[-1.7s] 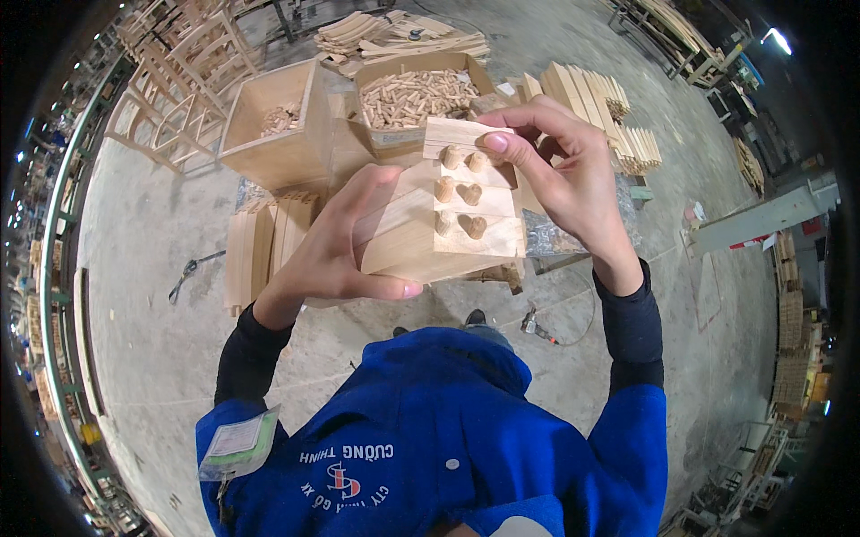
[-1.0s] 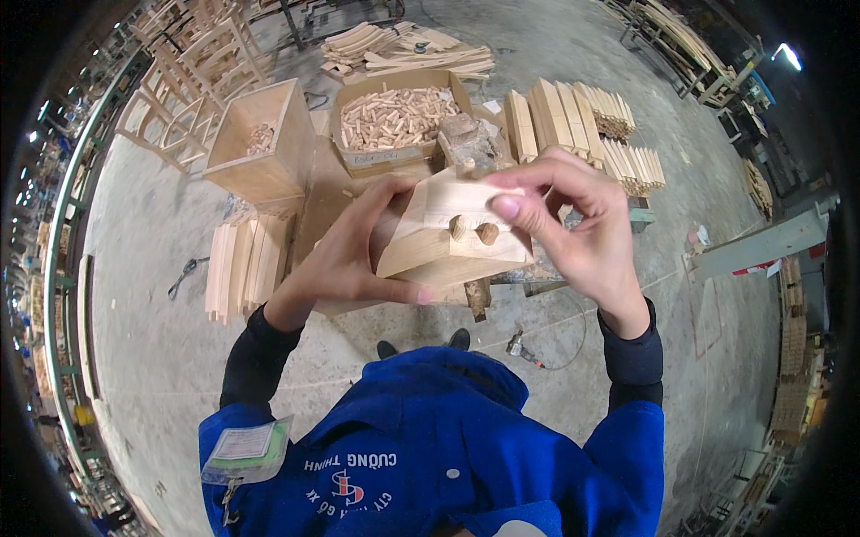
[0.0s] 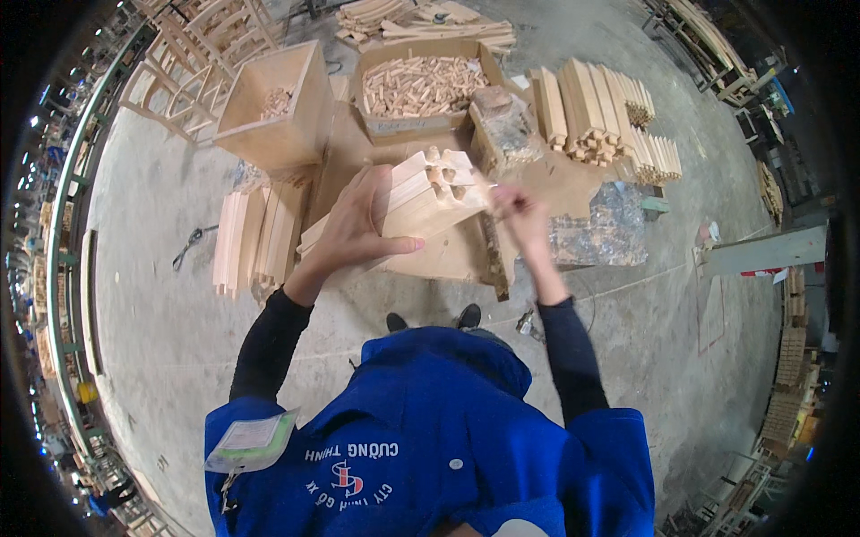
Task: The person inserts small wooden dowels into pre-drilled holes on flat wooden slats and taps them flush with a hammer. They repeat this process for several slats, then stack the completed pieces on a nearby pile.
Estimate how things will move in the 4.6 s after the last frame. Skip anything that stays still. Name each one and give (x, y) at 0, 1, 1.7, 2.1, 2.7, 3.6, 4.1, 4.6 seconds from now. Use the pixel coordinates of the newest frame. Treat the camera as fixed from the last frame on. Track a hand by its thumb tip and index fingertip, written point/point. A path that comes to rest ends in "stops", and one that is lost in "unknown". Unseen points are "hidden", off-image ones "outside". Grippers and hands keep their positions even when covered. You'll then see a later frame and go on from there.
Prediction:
bundle of wooden slats: (396, 211) (367, 258) (366, 259) (362, 259) (368, 246) (554, 169) (535, 100) (537, 98)
small flat wooden block: (478, 185) (432, 224) stops
hammer with red and brown handle: (493, 248) (458, 269) (442, 260) (477, 229) stops
left hand: (411, 246)/(392, 177) (388, 276)/(374, 226) (385, 273)/(376, 226) (388, 270)/(376, 225) (383, 244)/(375, 212) (555, 114)/(573, 138) (545, 77)/(542, 91) (551, 96)/(538, 95)
right hand: (490, 188)/(489, 187) (464, 250)/(454, 274) (449, 241)/(450, 244) (475, 213)/(465, 220) (432, 235)/(448, 217) (591, 203)/(567, 201) (594, 124)/(590, 131) (599, 124)/(592, 136)

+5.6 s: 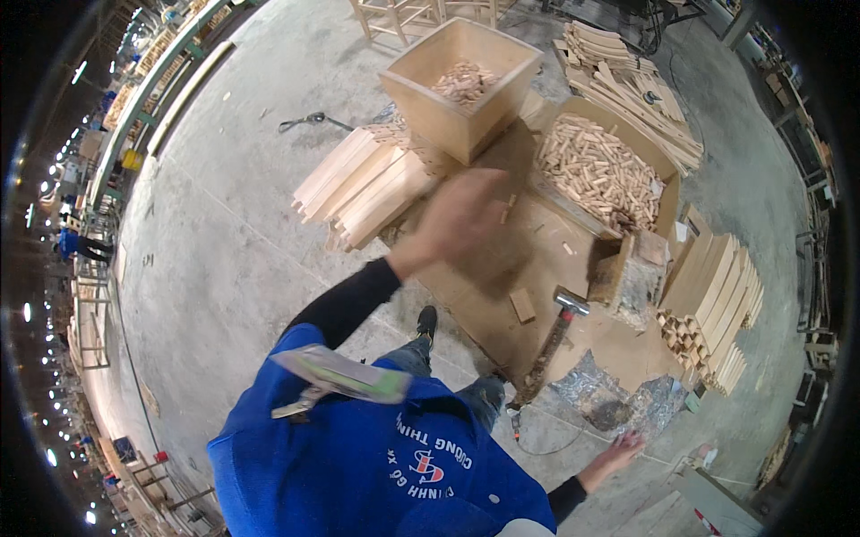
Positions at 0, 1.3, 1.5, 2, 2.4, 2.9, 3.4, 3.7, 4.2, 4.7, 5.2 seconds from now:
bundle of wooden slats: (387, 200) (449, 261) (451, 264) (461, 261) (453, 267) stops
handful of wooden dowels: hidden hidden hidden hidden hidden hidden (438, 94) (487, 63) (539, 234) stops
left hand: (497, 208)/(497, 177) (412, 270)/(397, 226) (411, 266)/(396, 226) (450, 290)/(451, 236) (458, 296)/(469, 242) (464, 301)/(471, 254) (468, 302)/(475, 253) (462, 302)/(473, 255) (459, 295)/(471, 240) stops
right hand: (644, 441)/(642, 433) (524, 322)/(544, 313) (527, 322)/(546, 313) (582, 218)/(593, 208) (574, 143)/(576, 139) (450, 94)/(448, 90) (444, 101)/(446, 97) (485, 54)/(486, 66) (549, 247)/(553, 242) (549, 275)/(560, 261) (548, 270)/(558, 263)

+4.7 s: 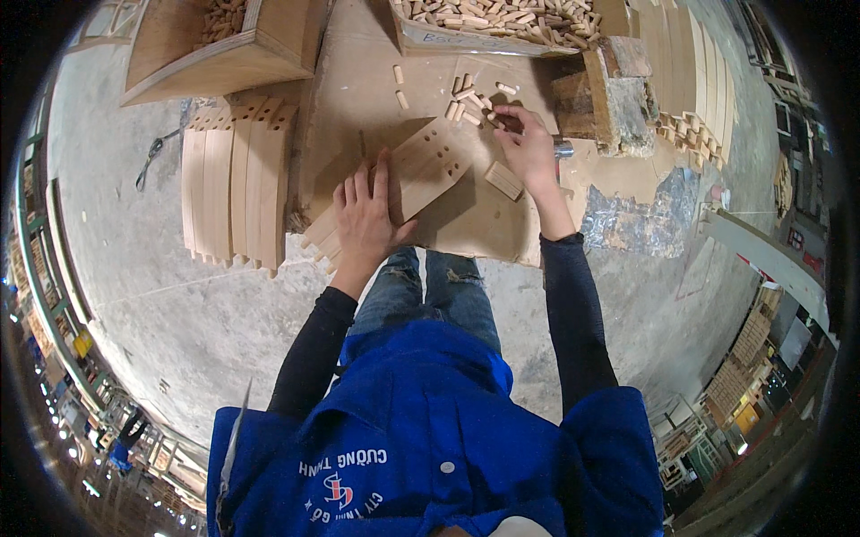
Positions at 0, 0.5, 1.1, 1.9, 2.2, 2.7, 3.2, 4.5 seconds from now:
bundle of wooden slats: (392, 188) (392, 188) (392, 188) (392, 208) stops
few short wooden dowels: (494, 118) (493, 113) (488, 119) (474, 198) (465, 198) (469, 191) (472, 174) (467, 157)
left hand: (410, 222)/(382, 152) (410, 222)/(382, 151) (408, 223)/(380, 151) (409, 243)/(397, 173) (411, 246)/(395, 176) (408, 241)/(398, 168) stops
right hand: (498, 129)/(501, 106) (493, 125)/(500, 109) (497, 107)/(490, 106) (476, 202)/(477, 196) (484, 203)/(474, 196) (478, 195)/(470, 185) (468, 176)/(470, 174) (468, 153)/(464, 144)

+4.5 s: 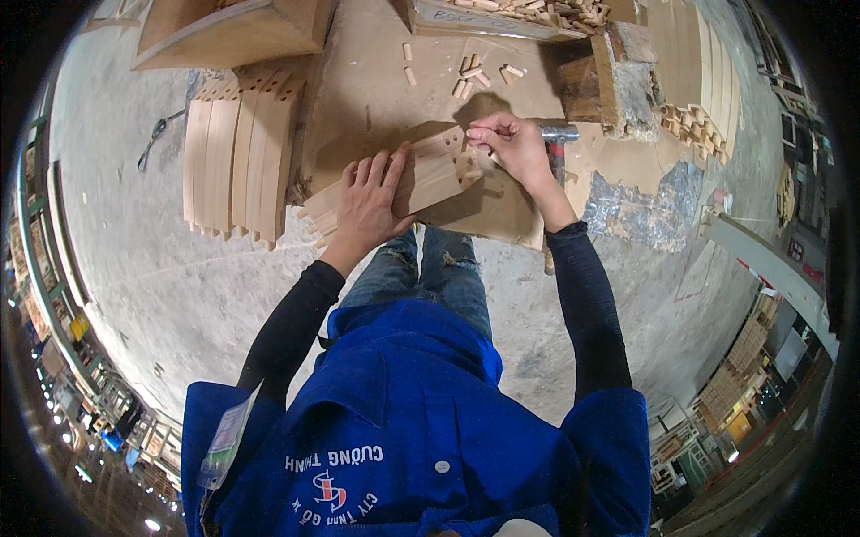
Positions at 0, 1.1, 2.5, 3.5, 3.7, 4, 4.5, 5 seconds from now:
hammer with red and brown handle: (556, 181) (556, 181) (556, 198) (599, 180) (500, 187) (574, 221) (577, 187) (575, 191)
left hand: (411, 218)/(406, 143) (414, 211)/(404, 141) (433, 199)/(395, 141) (429, 198)/(393, 138) (429, 199)/(393, 140) (432, 196)/(394, 138) (437, 195)/(395, 138) (429, 203)/(389, 149)
right hand: (474, 133)/(471, 124) (502, 132)/(510, 122) (561, 175)/(533, 200) (596, 160)/(558, 172) (501, 165)/(498, 188) (566, 199)/(540, 204) (567, 188)/(583, 176) outside

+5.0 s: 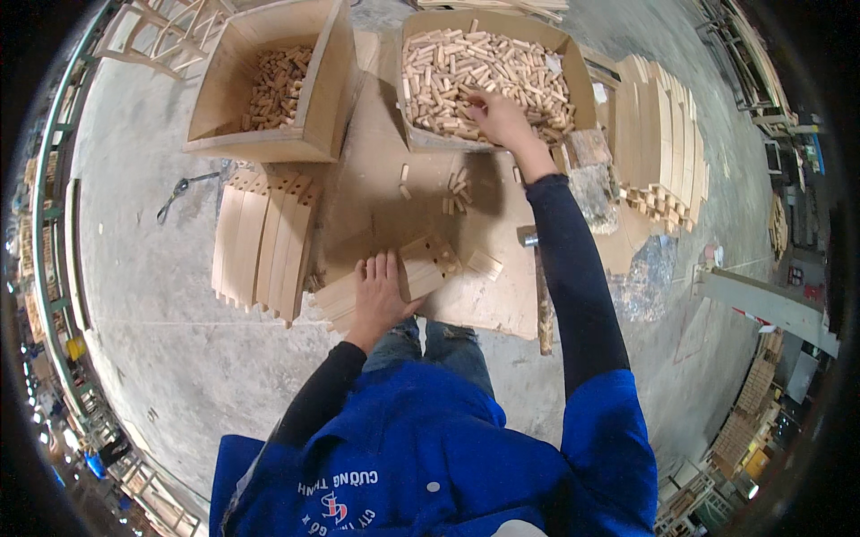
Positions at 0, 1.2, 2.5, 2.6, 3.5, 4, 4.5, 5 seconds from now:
few long wooden dowels: hidden (420, 92) (466, 73) (455, 85) (425, 87) (449, 68) (481, 90) (471, 256)
right hand: (465, 112)/(469, 103) (427, 99)/(426, 87) (461, 86)/(458, 79) (456, 90)/(452, 84) (419, 97)/(425, 85) (460, 64)/(445, 62) (526, 83)/(474, 73) (466, 260)/(469, 255)

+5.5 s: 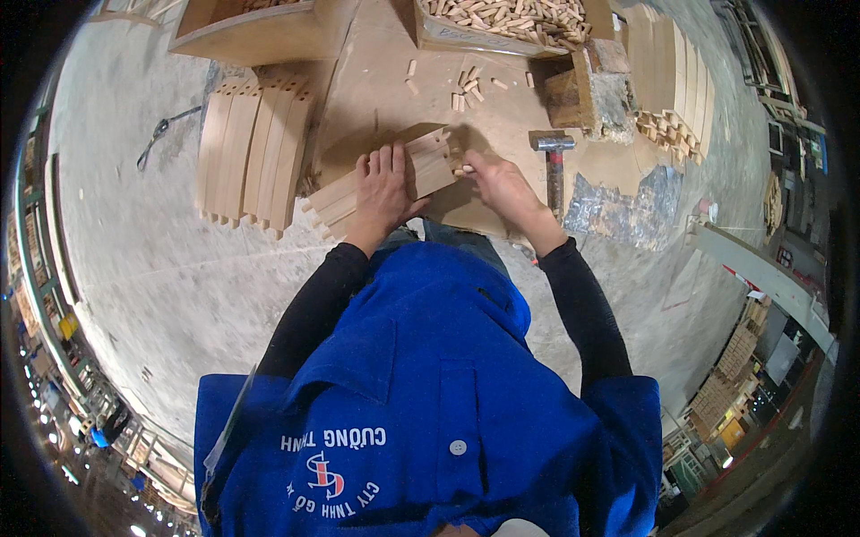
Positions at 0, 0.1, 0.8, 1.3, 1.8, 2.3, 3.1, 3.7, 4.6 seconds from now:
few long wooden dowels: (465, 169) (461, 167) (463, 169) (462, 164) (464, 145) (455, 147) (453, 134) (445, 138) (445, 136)
right hand: (474, 174)/(471, 163) (474, 174)/(470, 163) (474, 175)/(468, 163) (469, 172)/(466, 160) (467, 150)/(469, 144) (462, 149)/(465, 142) (456, 138)/(459, 134) (458, 146)/(452, 137) (466, 135)/(460, 114)

